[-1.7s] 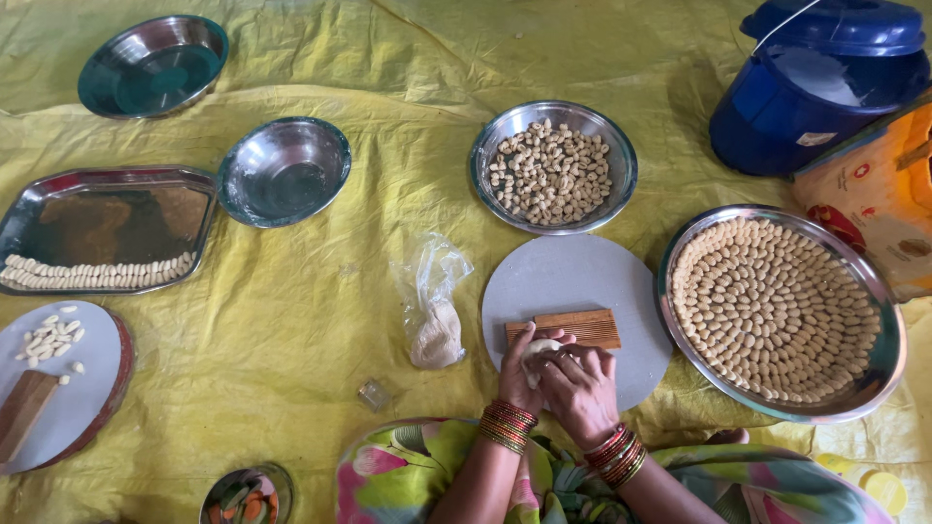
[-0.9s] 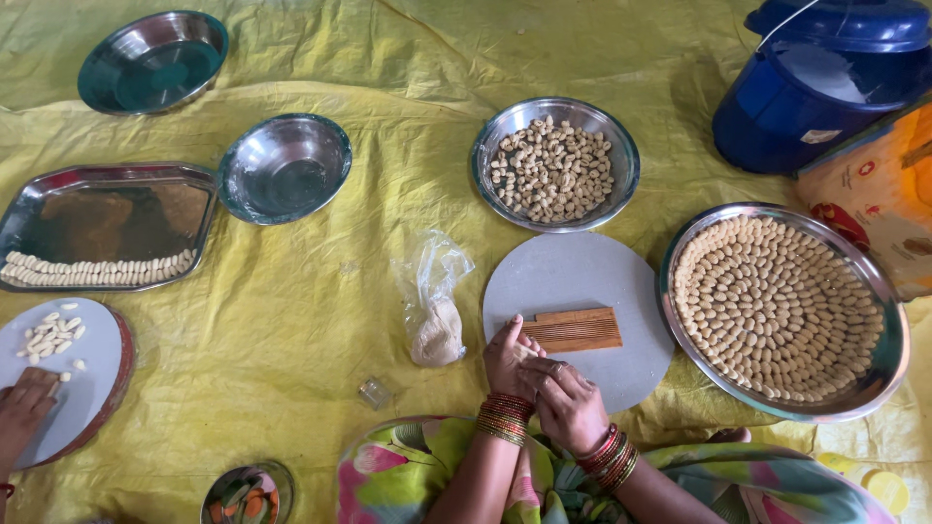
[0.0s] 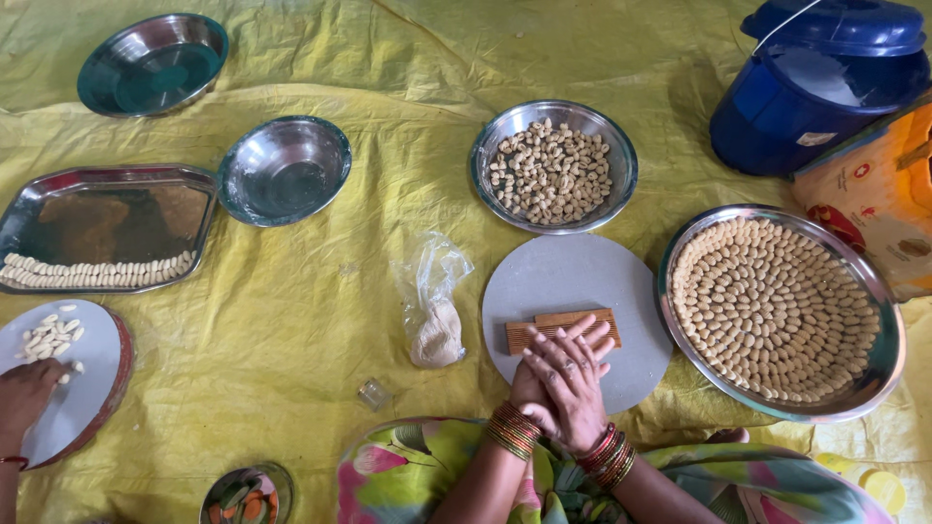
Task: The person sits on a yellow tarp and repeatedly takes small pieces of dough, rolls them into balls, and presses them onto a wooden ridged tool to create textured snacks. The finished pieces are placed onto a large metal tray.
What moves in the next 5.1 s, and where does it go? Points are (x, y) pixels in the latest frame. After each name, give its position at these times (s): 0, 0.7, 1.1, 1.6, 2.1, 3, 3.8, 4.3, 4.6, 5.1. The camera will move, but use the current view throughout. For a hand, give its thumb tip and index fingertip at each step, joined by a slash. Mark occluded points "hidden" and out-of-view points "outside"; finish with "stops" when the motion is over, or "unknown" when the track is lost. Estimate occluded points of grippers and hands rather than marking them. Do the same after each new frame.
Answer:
white dough ball: (544, 362) (568, 369) (584, 373) (532, 354) (537, 368) (591, 385) (546, 350) (531, 368) (531, 369) (548, 372)
left hand: (534, 331)/(577, 327) (550, 342)/(610, 345) (531, 328)/(587, 333) (510, 321)/(541, 329) (517, 330)/(534, 338) (551, 340)/(614, 345) (514, 325)/(557, 321) (508, 320)/(521, 352) (516, 326)/(525, 351) (505, 333)/(569, 316)
right hand: (519, 405)/(531, 352) (608, 344)/(595, 373) (597, 343)/(583, 334) (550, 370)/(549, 346) (564, 356)/(562, 339) (602, 343)/(595, 360) (548, 369)/(545, 349) (561, 369)/(552, 350) (555, 369)/(551, 350) (535, 385)/(541, 349)

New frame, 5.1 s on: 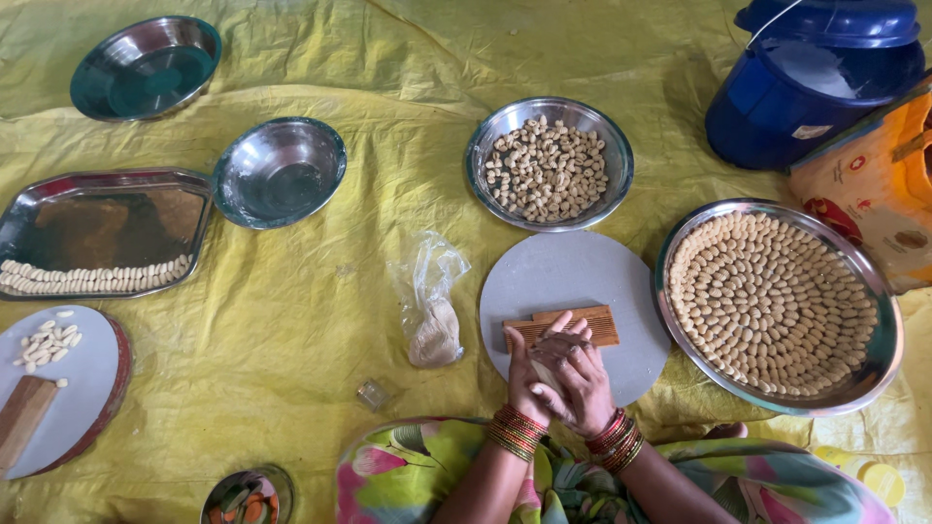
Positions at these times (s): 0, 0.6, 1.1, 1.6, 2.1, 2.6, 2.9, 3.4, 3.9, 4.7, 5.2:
white dough ball: (546, 371) (553, 357) (559, 345) (536, 350) (528, 365) (554, 372) (570, 376) (596, 384) (533, 357) (532, 373) (561, 382)
left hand: (502, 332)/(567, 314) (527, 343)/(584, 323) (523, 337)/(569, 329) (507, 322)/(547, 327) (516, 326)/(525, 341) (502, 326)/(570, 313) (513, 339)/(572, 319) (548, 344)/(608, 341) (496, 324)/(549, 315) (519, 326)/(522, 352) (496, 338)/(564, 311)
right hand: (532, 384)/(538, 348) (549, 370)/(566, 376) (558, 375)/(559, 352) (539, 376)/(537, 358) (546, 370)/(544, 354) (526, 394)/(527, 360) (556, 364)/(555, 357) (606, 343)/(602, 368) (555, 375)/(543, 353) (549, 378)/(551, 355) (536, 385)/(535, 367)

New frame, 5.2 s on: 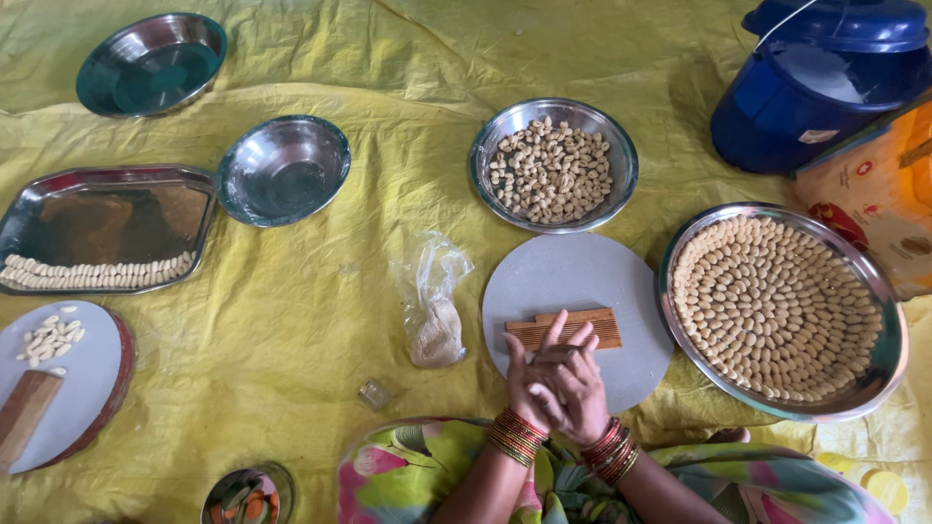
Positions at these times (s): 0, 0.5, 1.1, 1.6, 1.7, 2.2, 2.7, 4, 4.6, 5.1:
white dough ball: (561, 382) (589, 391) (532, 351) (525, 363) (528, 365) (537, 380) (573, 429) (527, 376) (529, 385) (467, 364)
left hand: (496, 337)/(565, 312) (550, 345)/(606, 344) (506, 322)/(543, 324) (512, 325)/(521, 342) (514, 327)/(520, 338) (525, 335)/(543, 342) (567, 389)/(593, 413) (527, 351)/(528, 331) (511, 334)/(523, 358) (444, 333)/(419, 333)
right hand: (536, 386)/(535, 367) (594, 351)/(588, 377) (545, 371)/(537, 354) (548, 377)/(533, 354) (553, 369)/(542, 349) (546, 382)/(545, 359) (593, 416)/(583, 403) (611, 325)/(610, 316) (610, 322)/(608, 319) (609, 327)/(609, 324)

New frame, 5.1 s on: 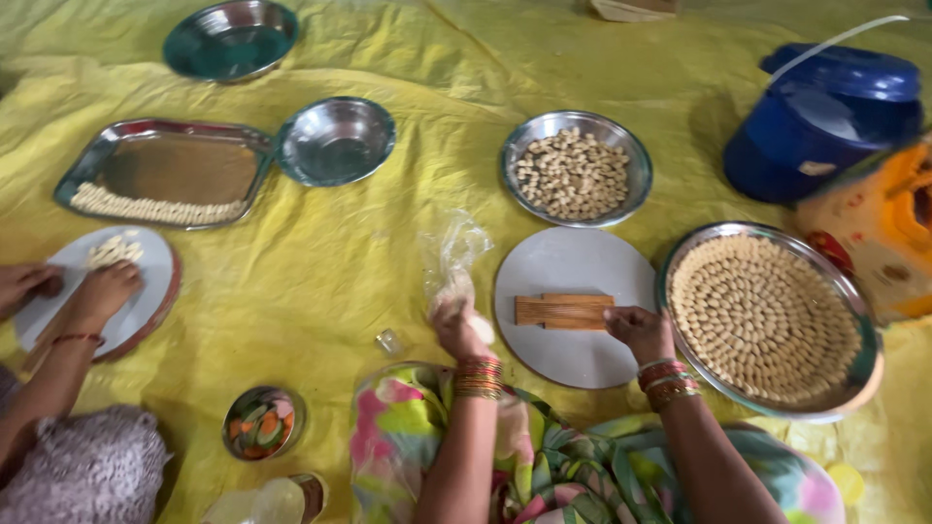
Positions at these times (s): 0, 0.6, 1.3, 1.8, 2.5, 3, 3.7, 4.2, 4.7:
white dough ball: (481, 329) (490, 314) hidden hidden (501, 335) stops
ridged wooden board: (564, 311) (566, 316) (565, 315) (562, 318) (554, 327) stops
small dough piece: hidden hidden hidden hidden hidden (555, 325) (562, 325) (569, 325) (577, 326)
left hand: (465, 297)/(442, 297) (499, 286)/(489, 278) (524, 305)/(514, 307) (531, 305)/(520, 322) (523, 321)/(513, 337) stops
right hand: (611, 317)/(610, 316) (612, 312)/(610, 317) (622, 322)/(620, 318) (612, 319)/(610, 319) (596, 316)/(591, 316) (554, 327)/(554, 321) (562, 325)/(566, 318) (572, 325)/(573, 318) (584, 326)/(582, 321)

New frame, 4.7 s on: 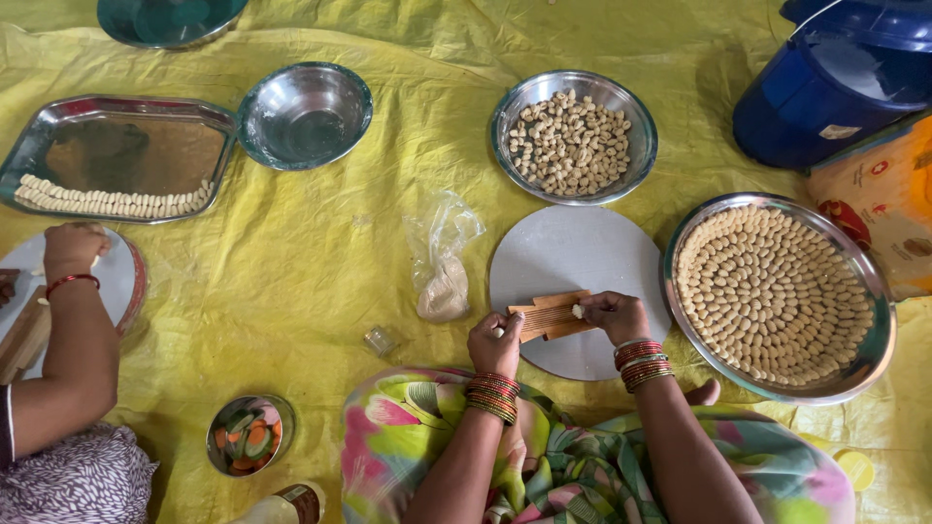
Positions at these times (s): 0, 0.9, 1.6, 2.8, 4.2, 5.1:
white dough ball: (497, 332) (489, 332) hidden (535, 336) hidden (482, 319)
left hand: (519, 313)/(511, 332) (509, 312)/(505, 331) (505, 319)/(498, 316) (541, 311)/(548, 294) (505, 317)/(486, 313) (505, 300)/(499, 316)
right hand: (586, 310)/(583, 304) (600, 304)/(591, 302) (625, 198)/(622, 193) (555, 319)/(547, 306) (595, 286)/(583, 296) (585, 292)/(576, 291)

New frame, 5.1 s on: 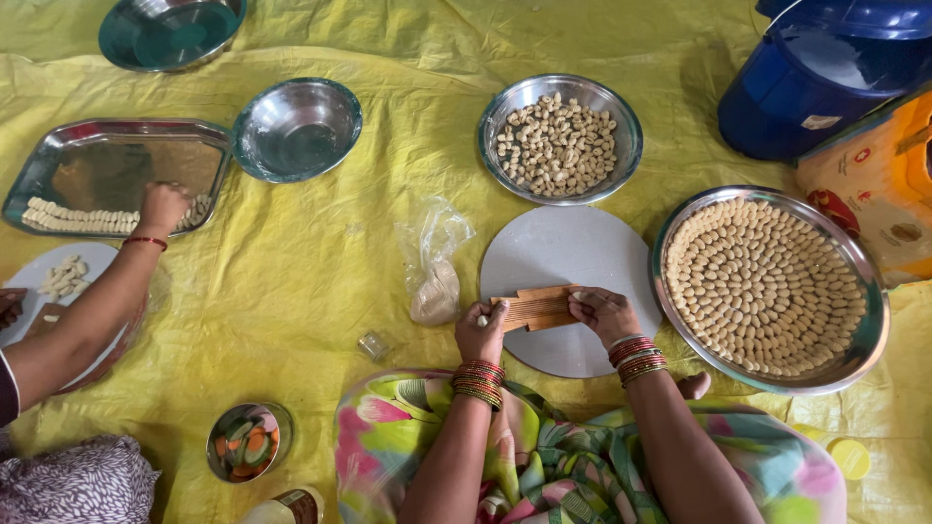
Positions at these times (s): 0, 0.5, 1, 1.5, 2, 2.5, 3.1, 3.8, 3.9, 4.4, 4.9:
small dough piece: (577, 295) (583, 299) (585, 295) (570, 300) (555, 304) (540, 309) (551, 308) (554, 305) (554, 306) (554, 309) hidden
left hand: (504, 301)/(498, 317) (506, 300)/(499, 315) (506, 300)/(499, 315) (509, 301)/(502, 316) (512, 302)/(503, 321) (511, 303)/(504, 321) (510, 305)/(503, 321) (499, 303)/(495, 322) (496, 303)/(493, 324) (489, 309)/(484, 320) (492, 318)/(488, 319)
right hand: (583, 291)/(574, 290) (586, 297)/(573, 292) (585, 293)/(576, 288) (564, 301)/(562, 290) (532, 310)/(530, 302) (545, 309)/(542, 302) (561, 308)/(557, 302) (569, 299)/(558, 293) (563, 295)/(561, 293) (559, 306)/(561, 290) (559, 306)/(562, 310)

